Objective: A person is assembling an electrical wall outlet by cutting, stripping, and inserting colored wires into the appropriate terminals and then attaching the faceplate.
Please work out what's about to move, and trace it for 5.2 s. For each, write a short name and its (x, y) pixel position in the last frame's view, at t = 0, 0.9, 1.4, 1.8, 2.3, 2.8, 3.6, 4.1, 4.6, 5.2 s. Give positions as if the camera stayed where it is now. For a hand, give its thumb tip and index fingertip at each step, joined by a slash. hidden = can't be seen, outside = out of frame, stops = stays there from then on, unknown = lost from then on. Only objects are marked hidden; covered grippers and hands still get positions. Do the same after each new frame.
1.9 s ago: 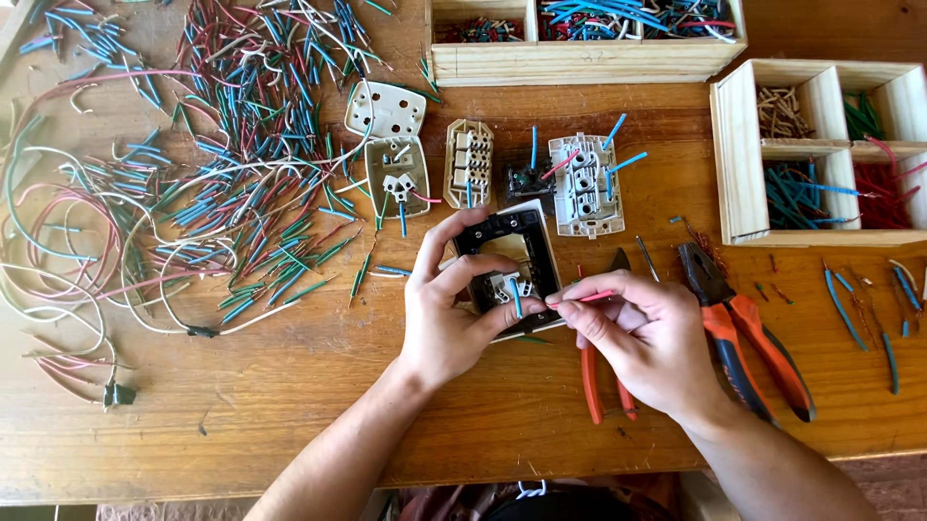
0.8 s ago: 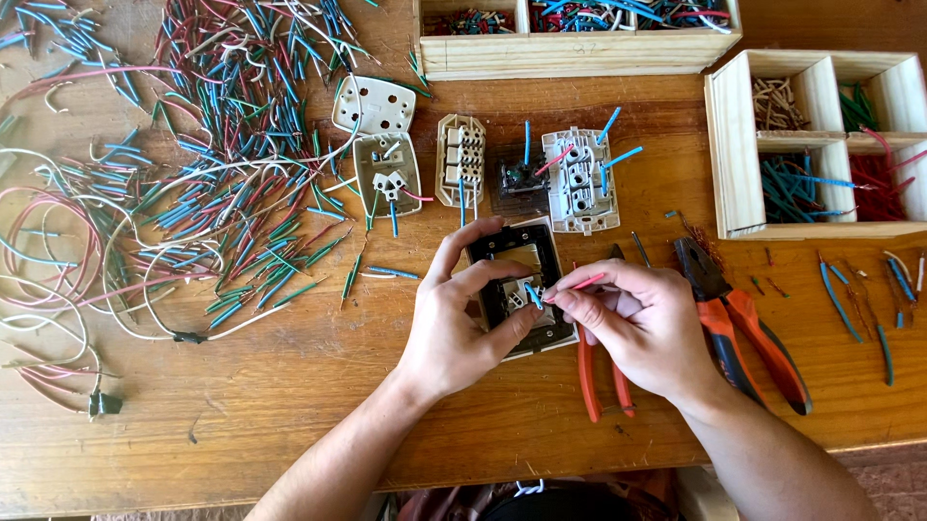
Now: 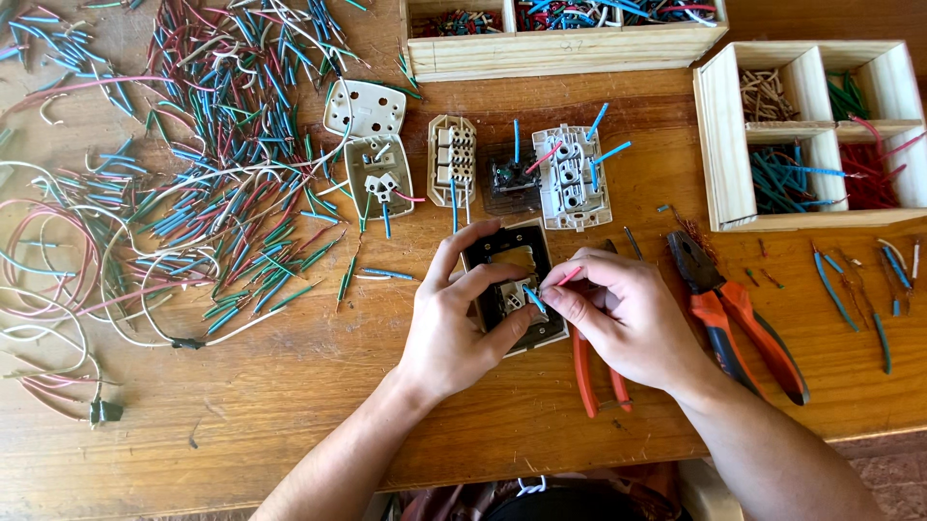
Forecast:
black and white wall outlet: (514, 288) (520, 293) (519, 274) (524, 286) (526, 285) (521, 276) (514, 270) (511, 266) (503, 262) (506, 270)
short red wire: (566, 278) (541, 290) (492, 266) (493, 271) (518, 270) (521, 274) (522, 294) (516, 287) stops
screwdriver with red and black handle: (636, 249) (636, 249) (667, 295) (659, 308) (614, 365) (605, 351) (594, 337) (591, 332) (586, 323) (581, 327)
left hand: (530, 306)/(524, 269) (529, 308)/(522, 268) (498, 272)/(513, 239) (499, 289)/(512, 260) (497, 287)/(521, 256) (514, 288)/(521, 260) (518, 293)/(520, 266) (516, 290)/(514, 263) (508, 285)/(506, 257) (505, 287)/(508, 254)
right hand: (546, 287)/(538, 288) (539, 288)/(536, 280) (653, 299)/(652, 281) (654, 324)/(665, 295) (617, 379)/(603, 346) (605, 364)/(597, 335) (578, 350)/(595, 329) (580, 342)/(596, 330) (573, 337)/(574, 301) (583, 339)/(558, 317)

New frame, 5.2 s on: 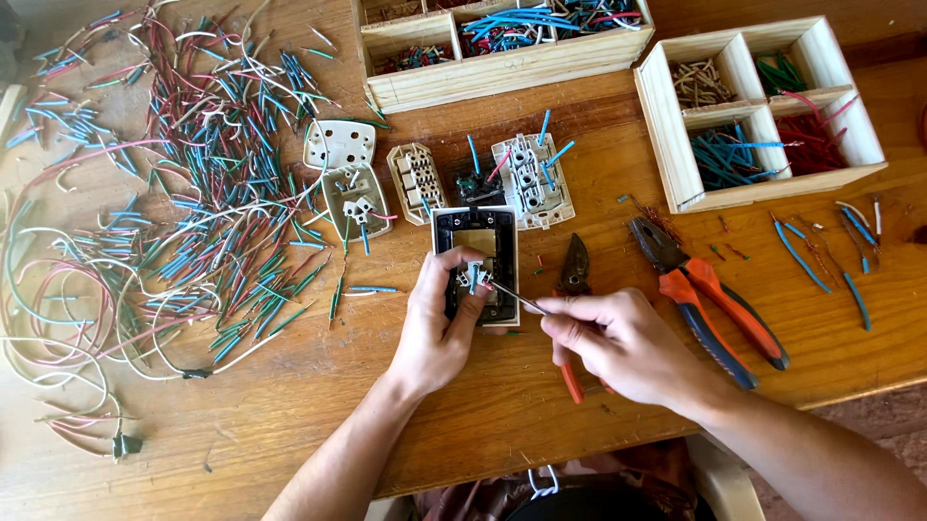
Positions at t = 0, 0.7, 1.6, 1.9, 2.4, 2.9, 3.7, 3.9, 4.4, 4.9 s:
short red wire: (485, 285) (492, 278) (488, 285) (487, 282) (489, 283) (487, 283) (501, 284) (503, 293) (492, 271) (487, 275)
left hand: (478, 284)/(476, 253) (480, 279)/(476, 245) (488, 289)/(483, 264) (482, 287)/(484, 255) (483, 288)/(483, 261) (480, 289)/(482, 263) (491, 292)/(494, 264) (492, 293)/(494, 263) (482, 280)/(483, 253) (486, 288)/(484, 258)
right hand: (553, 323)/(532, 307) (563, 311)/(528, 297) (553, 334)/(531, 299) (555, 323)/(534, 297) (561, 323)/(534, 313) (553, 322)/(530, 306) (563, 322)/(542, 308) (554, 320)/(540, 317) (556, 353)/(536, 295) (573, 322)/(550, 297)

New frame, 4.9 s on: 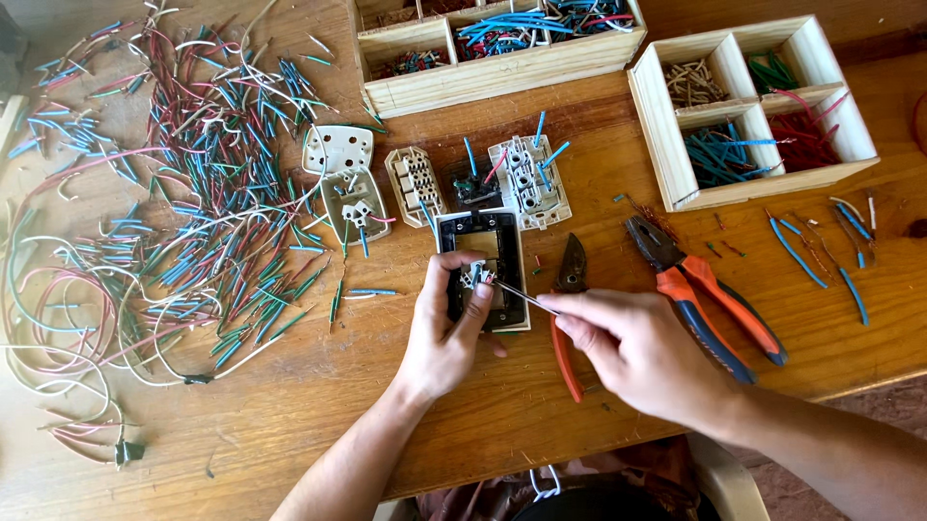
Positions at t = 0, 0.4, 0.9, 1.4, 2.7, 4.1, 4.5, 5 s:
black and white wall outlet: (482, 271) (486, 273) (485, 272) (480, 272) (435, 250) (451, 264) stops
short red wire: (485, 276) (487, 278) (486, 278) (489, 294) (457, 262) (503, 274) (479, 268) hidden
screwdriver with red and black handle: (556, 313) (556, 304) (564, 311) (551, 322) (621, 269) (547, 256) (547, 256) hidden
short green wire: (504, 332) (504, 332) (504, 332) (504, 332) (504, 332) (474, 316) (469, 285) (461, 283)
left hand: (484, 289)/(482, 260) (481, 291)/(483, 259) (480, 288)/(482, 259) (486, 296)/(482, 267) (441, 275)/(429, 227) (462, 286)/(437, 244) (464, 284)/(446, 252) (462, 284)/(446, 252)
right hand: (571, 321)/(547, 297) (567, 320)/(544, 300) (555, 330)/(541, 285) (552, 337)/(528, 309) (608, 281)/(624, 265) (490, 332)/(488, 322) (480, 284)/(477, 282) (470, 281)/(470, 276)

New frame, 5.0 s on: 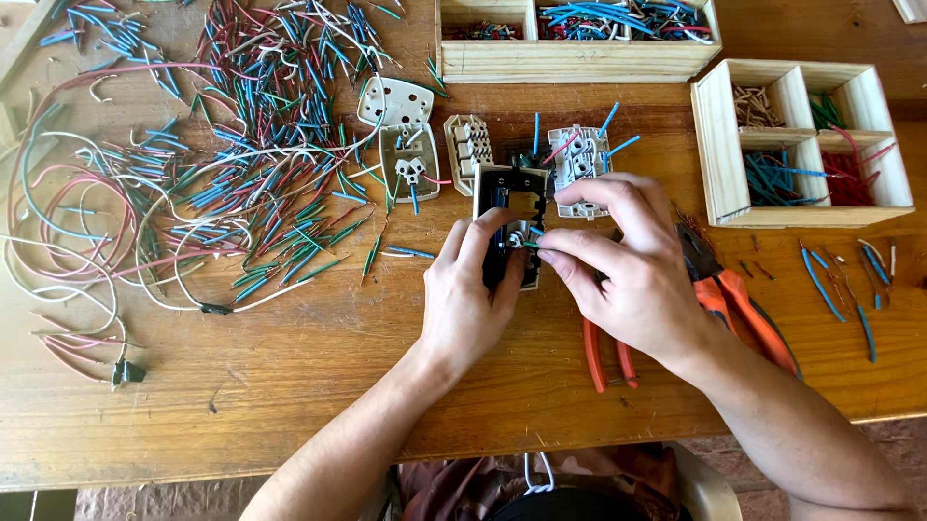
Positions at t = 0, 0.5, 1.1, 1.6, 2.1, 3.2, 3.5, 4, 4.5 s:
black and white wall outlet: (510, 227) (511, 226) (507, 226) (507, 225) (510, 225) (509, 224) (518, 234) (517, 232) (554, 239)
short red wire: hidden hidden hidden hidden hidden hidden hidden (538, 217) (558, 199)
short green wire: (532, 246) (532, 245) (528, 240) (529, 243) (532, 240) (532, 238) (536, 246) (517, 220) (545, 211)
left hand: (519, 252)/(510, 217) (518, 253)/(512, 216) (516, 251)/(508, 213) (517, 251)/(509, 214) (517, 250)/(511, 214) (519, 251)/(512, 222) (523, 264)/(526, 241) (524, 249)/(505, 223) (498, 246)/(487, 216)
right hand: (544, 243)/(543, 240) (541, 244)/(544, 236) (548, 228)/(549, 235) (552, 225)/(554, 242) (550, 232)/(558, 239) (538, 239)/(538, 234) (548, 237)/(550, 240) (585, 255)/(634, 161) (597, 265)/(585, 228)

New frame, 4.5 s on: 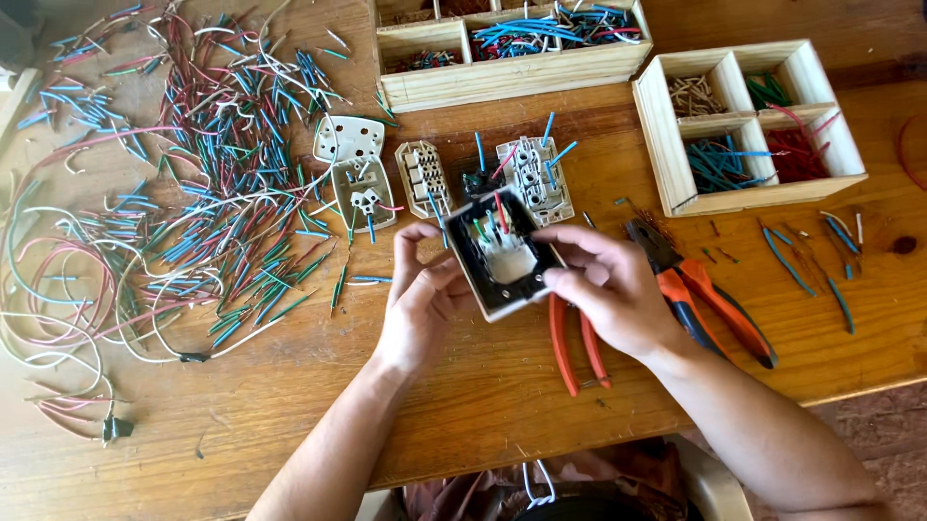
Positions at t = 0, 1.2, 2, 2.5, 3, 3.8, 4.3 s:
black and white wall outlet: (503, 253) (487, 277) (492, 290) stops
short red wire: (501, 214) (462, 274) (471, 300) (480, 288) stops
screwdriver with red and black handle: (589, 221) (623, 318) (587, 303) (561, 282) (546, 288) (556, 286) (562, 295)
short green wire: (487, 229) (487, 277) (494, 306) stops
left hand: (450, 266)/(439, 238) (486, 297)/(480, 241) (497, 329)/(480, 226) (512, 323)/(482, 226) (506, 315)/(474, 222) (507, 315)/(478, 225) (513, 319)/(480, 225)
right hand: (544, 273)/(531, 239) (636, 338)/(603, 300) (580, 332)/(573, 299) (576, 308)/(582, 282) (562, 315)/(566, 289) (577, 320)/(579, 290) (570, 335)/(571, 294)

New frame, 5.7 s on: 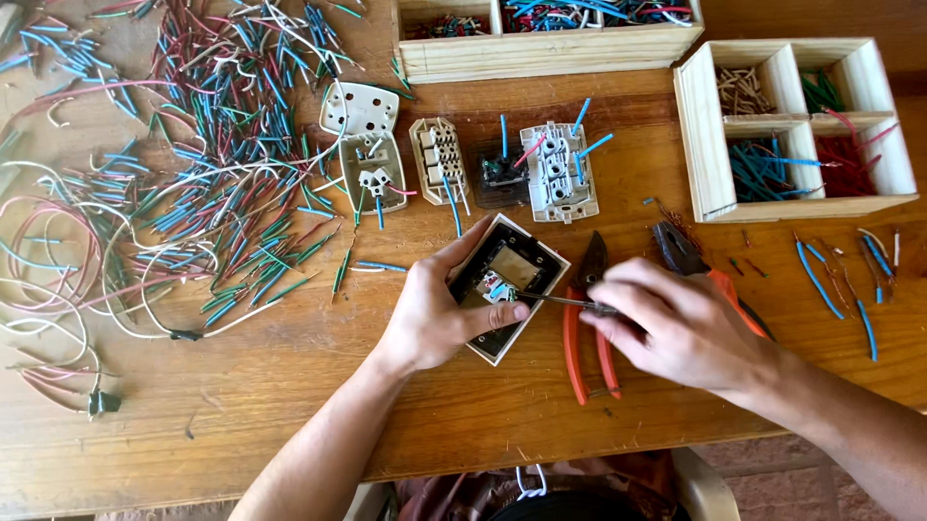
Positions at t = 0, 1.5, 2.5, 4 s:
black and white wall outlet: (501, 288) (512, 297) (508, 308) (509, 253)
short red wire: (491, 285) (500, 296) (499, 304) (521, 286)
screwdriver with red and black handle: (594, 307) (593, 313) (600, 329) (659, 277)
short green wire: (513, 294) (520, 305) (518, 315) (504, 267)
left hand: (537, 312)/(499, 221) (531, 322)/(506, 227) (538, 339)/(514, 239) (514, 289)/(477, 214)
right hand: (586, 318)/(584, 293) (593, 320)/(587, 304) (591, 329)/(577, 334) (527, 319)/(518, 319)

